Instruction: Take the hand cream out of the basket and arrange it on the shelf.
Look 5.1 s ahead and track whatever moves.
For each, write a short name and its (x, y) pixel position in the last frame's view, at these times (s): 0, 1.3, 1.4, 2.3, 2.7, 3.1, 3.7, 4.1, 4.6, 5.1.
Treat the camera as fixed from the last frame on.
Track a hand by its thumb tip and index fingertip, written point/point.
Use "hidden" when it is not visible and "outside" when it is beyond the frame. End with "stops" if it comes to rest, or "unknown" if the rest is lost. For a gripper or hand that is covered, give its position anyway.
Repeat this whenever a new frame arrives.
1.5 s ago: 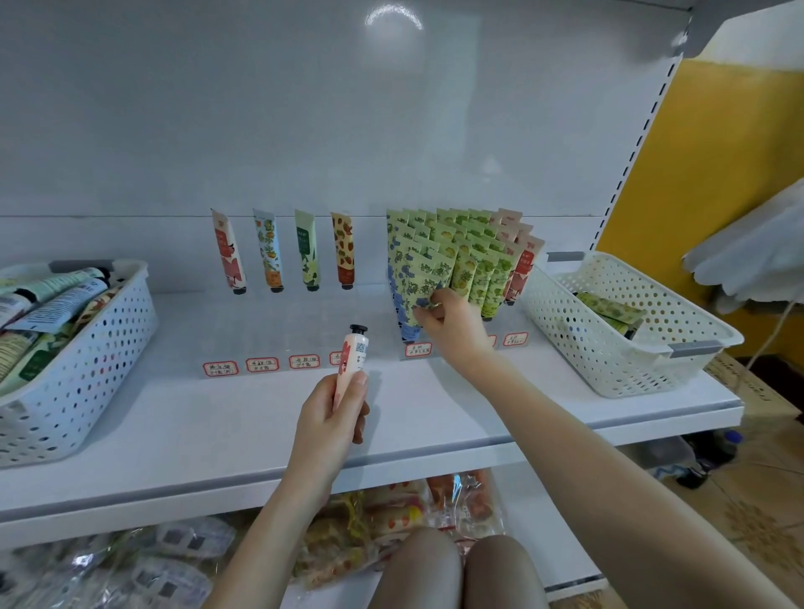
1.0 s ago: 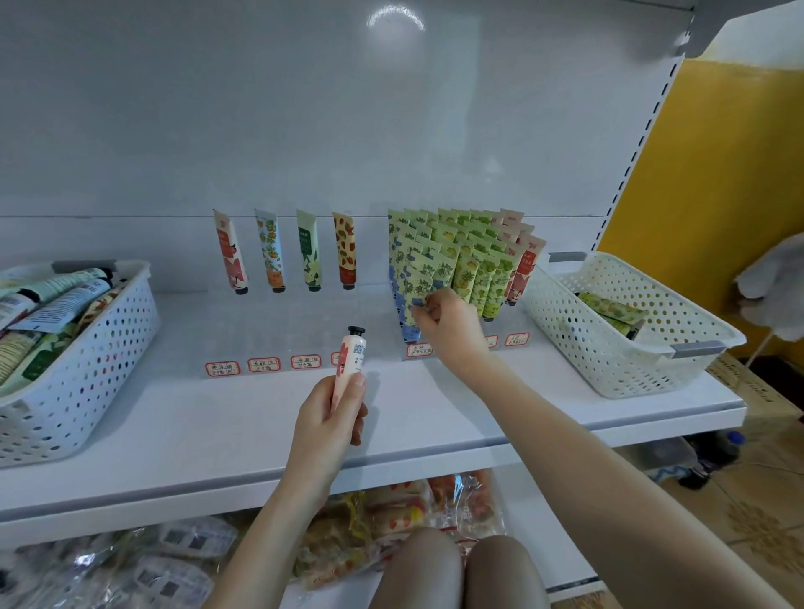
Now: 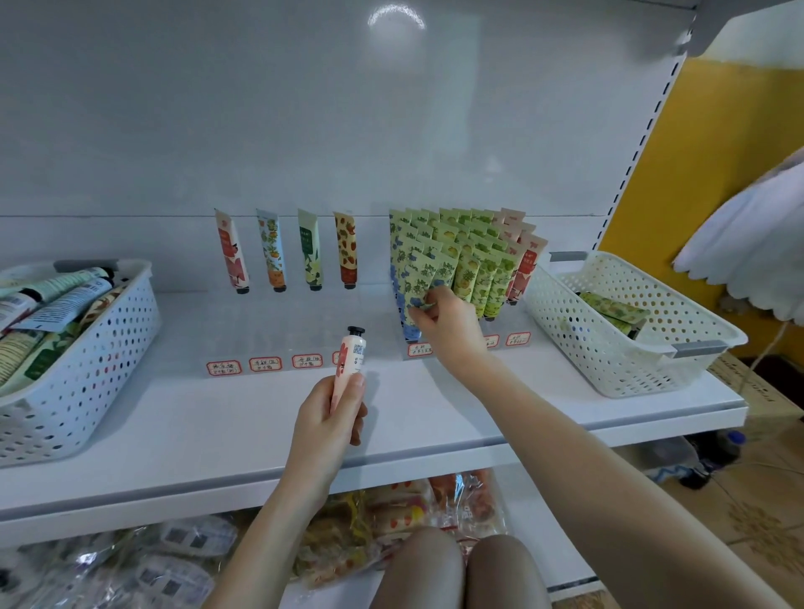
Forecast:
pink and red hand cream tube: (349, 367) (360, 354) (372, 348) (437, 380) (464, 376) (522, 336) (530, 320) (527, 313) (555, 293) (531, 271)
left hand: (356, 372)/(365, 388) (360, 364)/(375, 381) (376, 364)/(386, 374) (397, 340)/(405, 335) (459, 328)/(474, 318) (456, 380)/(443, 353) (458, 392)/(442, 386) (459, 392)/(445, 379) stops
right hand: (414, 303)/(425, 303) (433, 299)/(444, 292) (446, 292)/(447, 296) (478, 403)/(476, 385) (463, 401)/(464, 392) (509, 348)/(514, 351) (515, 333)/(524, 337) (511, 324)/(517, 327) (542, 307)/(550, 319) (521, 282)/(522, 285)

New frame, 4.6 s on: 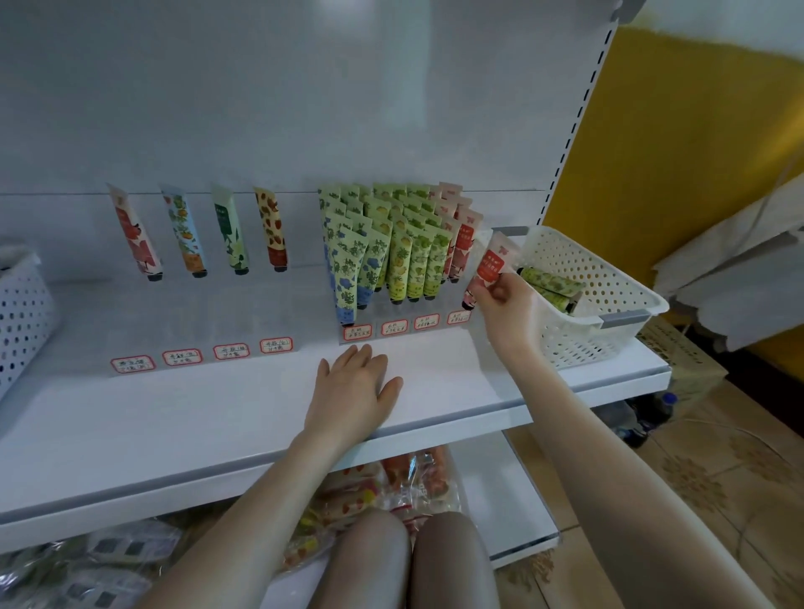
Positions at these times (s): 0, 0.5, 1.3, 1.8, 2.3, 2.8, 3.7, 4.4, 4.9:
pink and red hand cream tube: (489, 269) (467, 246) (461, 255) stops
right hand: (478, 283)/(484, 295) (459, 258)/(460, 261) (452, 271)/(455, 272) (450, 271)/(451, 272) (451, 266)/(452, 272) (454, 264)/(458, 267) (451, 272)/(454, 273) stops

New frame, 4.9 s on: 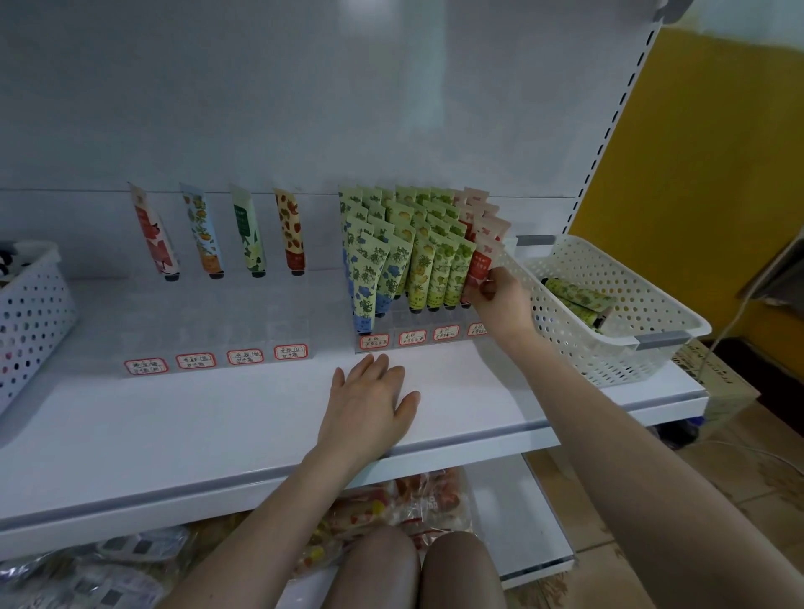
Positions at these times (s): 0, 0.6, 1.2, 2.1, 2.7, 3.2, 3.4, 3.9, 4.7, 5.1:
yellow-green hand cream tube: hidden hidden hidden hidden (567, 285) (587, 250) (605, 225) (616, 183) (492, 304) (480, 318)
pink and red hand cream tube: hidden hidden hidden (586, 341) (584, 342) (609, 326) (617, 283) (535, 240) (369, 352) (355, 358)
green and blue floral hand cream tube: hidden hidden hidden hidden hidden hidden (608, 306) (535, 282) (373, 395) (360, 398)
left hand: (414, 387)/(402, 371) (412, 387)/(395, 402) (553, 312)/(536, 298) (579, 342)/(582, 333) (574, 346)/(579, 335) (596, 347)/(585, 325) (608, 309)/(584, 289) (557, 270)/(532, 272) (366, 352)/(374, 353) (351, 358)/(358, 371)
right hand: (471, 285)/(476, 284) (478, 293)/(479, 306) (632, 267)/(635, 256) (584, 293)/(585, 300) (577, 301)/(590, 294) (608, 264)/(609, 278) (624, 239)/(617, 249) (632, 198)/(623, 190) (533, 286)/(523, 296) (496, 335)/(500, 282)

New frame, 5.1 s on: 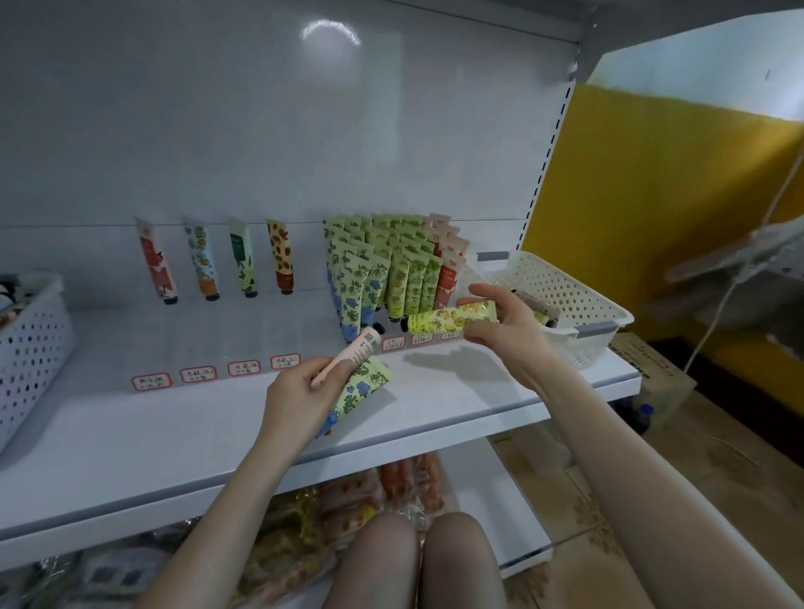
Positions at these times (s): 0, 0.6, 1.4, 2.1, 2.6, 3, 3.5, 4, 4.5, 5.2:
yellow-green hand cream tube: (450, 319) (447, 319) (396, 281) (386, 285) stops
right hand: (464, 331)/(464, 289) (461, 311)/(465, 317) (403, 257)/(409, 250) (397, 261)/(401, 262) (395, 259)/(398, 265) (395, 256)/(395, 265) (403, 261)/(397, 265) (406, 264)/(394, 267) (407, 266)/(393, 268) (399, 258)/(392, 268)

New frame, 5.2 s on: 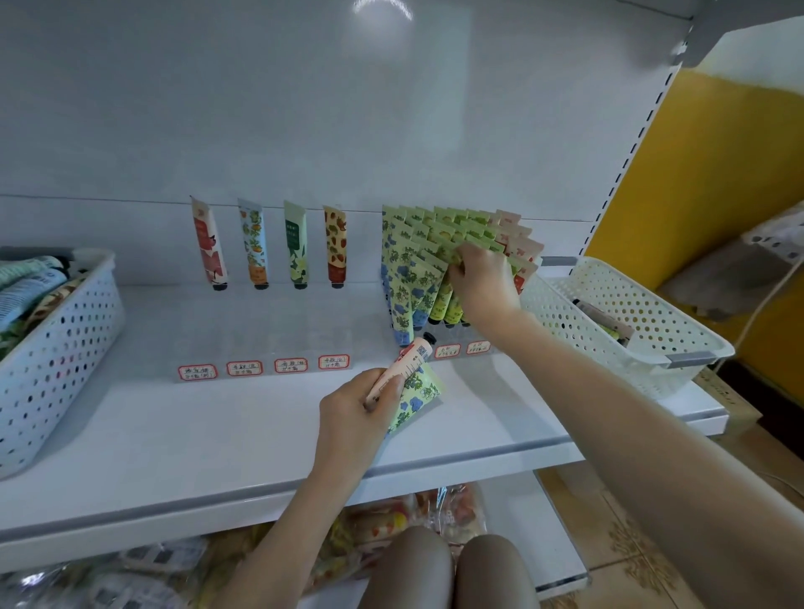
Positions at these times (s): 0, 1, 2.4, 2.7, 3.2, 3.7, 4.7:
yellow-green hand cream tube: (443, 293) (443, 291) (444, 291) (467, 289) (467, 289) (467, 289) hidden
pink and red hand cream tube: (401, 370) (402, 371) (398, 367) (382, 341) (390, 353) (352, 352) (350, 359)
green and blue floral hand cream tube: (412, 398) (413, 398) (410, 396) (396, 381) (411, 391) (471, 317) (431, 304)
left hand: (394, 378)/(397, 378) (396, 378)/(399, 376) (393, 376)/(398, 375) (376, 349)/(389, 354) (392, 360)/(402, 360) (354, 363)/(359, 356) (355, 370)/(352, 360)
right hand: (466, 259)/(456, 270) (455, 253)/(455, 259) (461, 263)/(456, 252) (468, 291)/(465, 304) (428, 373)/(433, 379) (479, 310)/(483, 319) (443, 293)/(446, 298)

